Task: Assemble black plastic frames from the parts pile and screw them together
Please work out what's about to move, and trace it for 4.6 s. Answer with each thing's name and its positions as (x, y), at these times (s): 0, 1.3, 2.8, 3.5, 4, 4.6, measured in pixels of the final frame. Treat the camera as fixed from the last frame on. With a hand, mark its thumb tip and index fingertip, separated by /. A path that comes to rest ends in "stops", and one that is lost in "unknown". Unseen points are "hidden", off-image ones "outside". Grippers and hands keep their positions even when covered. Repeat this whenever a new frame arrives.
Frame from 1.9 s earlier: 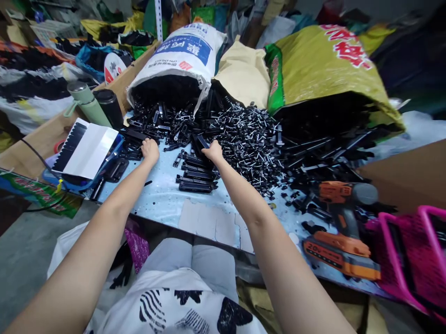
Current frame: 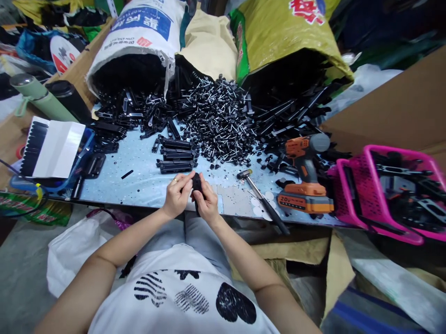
wide black plastic frame piece: (197, 193) (193, 197) (182, 192) (178, 195) (189, 196) (185, 196)
short black plastic strut: (193, 181) (180, 197) hidden hidden (188, 201) (175, 204)
long black plastic forked arm: hidden (280, 109) (210, 205) (206, 204) (217, 205) (211, 203)
left hand: (190, 183)/(197, 172) (181, 196)/(183, 185) (195, 196)/(198, 190) (200, 209)/(195, 197) (213, 167)/(214, 168) (172, 189)/(168, 191)
right hand: (195, 193)/(198, 173) (257, 119)/(288, 114) (214, 210)/(218, 206) (209, 206)/(212, 203) (223, 169)/(221, 168) (209, 196)/(204, 195)

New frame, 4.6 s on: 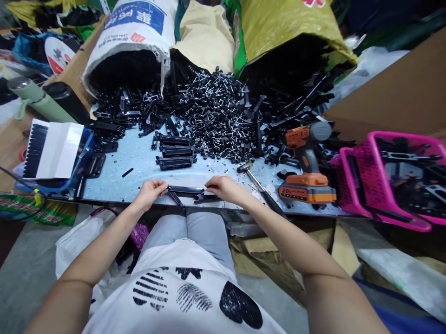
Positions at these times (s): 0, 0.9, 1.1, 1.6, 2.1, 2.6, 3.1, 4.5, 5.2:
wide black plastic frame piece: (185, 190) (189, 190) (186, 190) (186, 191) (195, 235) (196, 206) (175, 142) (176, 132) (176, 132)
long black plastic forked arm: (211, 197) (212, 195) (219, 195) (215, 195) (219, 240) hidden hidden hidden hidden
wide black plastic frame piece: hidden hidden hidden hidden hidden hidden (171, 121) (202, 182) (198, 182)
left hand: (171, 184)/(168, 186) (190, 198)/(192, 188) (199, 204)/(200, 186) (201, 202)/(198, 188) (192, 215)/(190, 221) unknown
right hand: (208, 189)/(204, 189) (204, 186)/(203, 187) (205, 196)/(200, 190) (208, 200)/(202, 189) (222, 233)/(221, 226) (190, 173)/(186, 159) (172, 125)/(176, 122) (201, 174)/(197, 162) (196, 186)/(197, 167)

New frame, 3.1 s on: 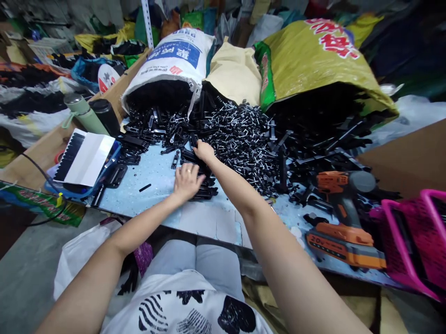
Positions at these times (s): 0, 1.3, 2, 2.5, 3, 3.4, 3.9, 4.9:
wide black plastic frame piece: (195, 164) (196, 153) stops
wide black plastic frame piece: (194, 143) (222, 215) (220, 216) (215, 222) (202, 215) (201, 216) (198, 218) (207, 219)
short black plastic strut: hidden (205, 207) (214, 208) hidden hidden hidden hidden (195, 230)
long black plastic forked arm: hidden (292, 180) (292, 180) (290, 175) (255, 205) (231, 231) (228, 230) (239, 230)
left hand: (201, 176)/(195, 166) (210, 210)/(214, 197) (213, 212)/(220, 201) (207, 221)/(220, 218) (210, 221)/(214, 213) (223, 236)/(219, 215) (218, 234)/(216, 220) (191, 208)/(186, 208)
right hand: (195, 147)/(199, 144) (223, 207)/(218, 191) (216, 219)/(219, 198) (282, 170)/(277, 169) (259, 206)/(253, 202) (230, 236)/(235, 232) (230, 235)/(233, 230) (249, 193)/(245, 188)

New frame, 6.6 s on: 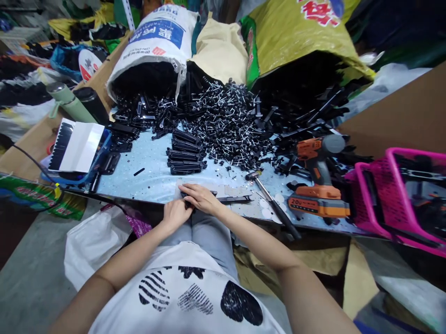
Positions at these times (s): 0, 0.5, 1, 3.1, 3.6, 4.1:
orange and grey cordless drill: (319, 175) (319, 175) (319, 175) (315, 164) (198, 113) hidden
long black plastic forked arm: (231, 199) (231, 201) (223, 208) hidden hidden hidden
left hand: (192, 204)/(186, 209) (193, 201)/(192, 204) (206, 197)/(196, 197) (203, 152)/(195, 143) (206, 155)/(195, 143) (206, 155)/(196, 144)
right hand: (186, 198)/(179, 187) (190, 197)/(185, 186) (222, 211)/(235, 208) (286, 160)/(293, 159) (182, 121)/(187, 119) unknown

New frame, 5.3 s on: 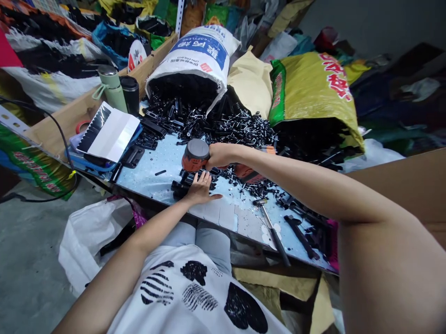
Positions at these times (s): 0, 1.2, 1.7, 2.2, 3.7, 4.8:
orange and grey cordless drill: (223, 161) (261, 155) (258, 159) (256, 170) (287, 218) (317, 212)
bunch of assembled black plastic frames: (188, 183) (188, 183) (188, 183) (188, 183) (188, 183) (202, 175)
left hand: (222, 196)/(212, 177) (212, 166)/(213, 158) (210, 165)/(213, 157) (217, 180)/(213, 170) (207, 201)/(207, 193) (180, 193)/(177, 191)
right hand: (208, 171)/(211, 169) (244, 159)/(246, 156) (244, 161)/(248, 158) (244, 173)/(244, 169) (284, 206)/(284, 203) (215, 158)/(214, 151)

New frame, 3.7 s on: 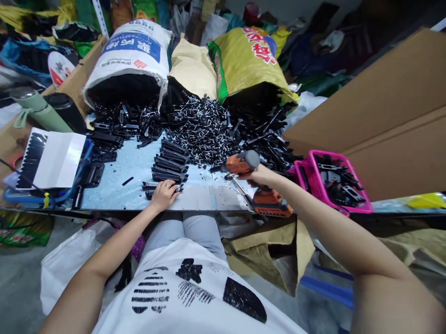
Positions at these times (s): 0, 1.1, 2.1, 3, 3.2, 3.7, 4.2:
orange and grey cordless drill: (259, 182) (280, 168) stops
bunch of assembled black plastic frames: (169, 170) (167, 171) (112, 247) hidden hidden hidden hidden
flat black plastic slotted pieces: hidden hidden hidden hidden (97, 124) (172, 136) (172, 136)
left hand: (179, 193)/(178, 185) (147, 195)/(144, 195) (102, 258)/(111, 252) (115, 133)/(103, 131) (110, 125)/(99, 130) (117, 122)/(111, 122) (102, 120)/(100, 121)
right hand: (242, 173)/(243, 170) (175, 151)/(172, 145) (122, 258)/(117, 219) (162, 223)/(157, 220) (198, 204)/(196, 201) (202, 200)/(200, 199) (201, 200)/(199, 197)

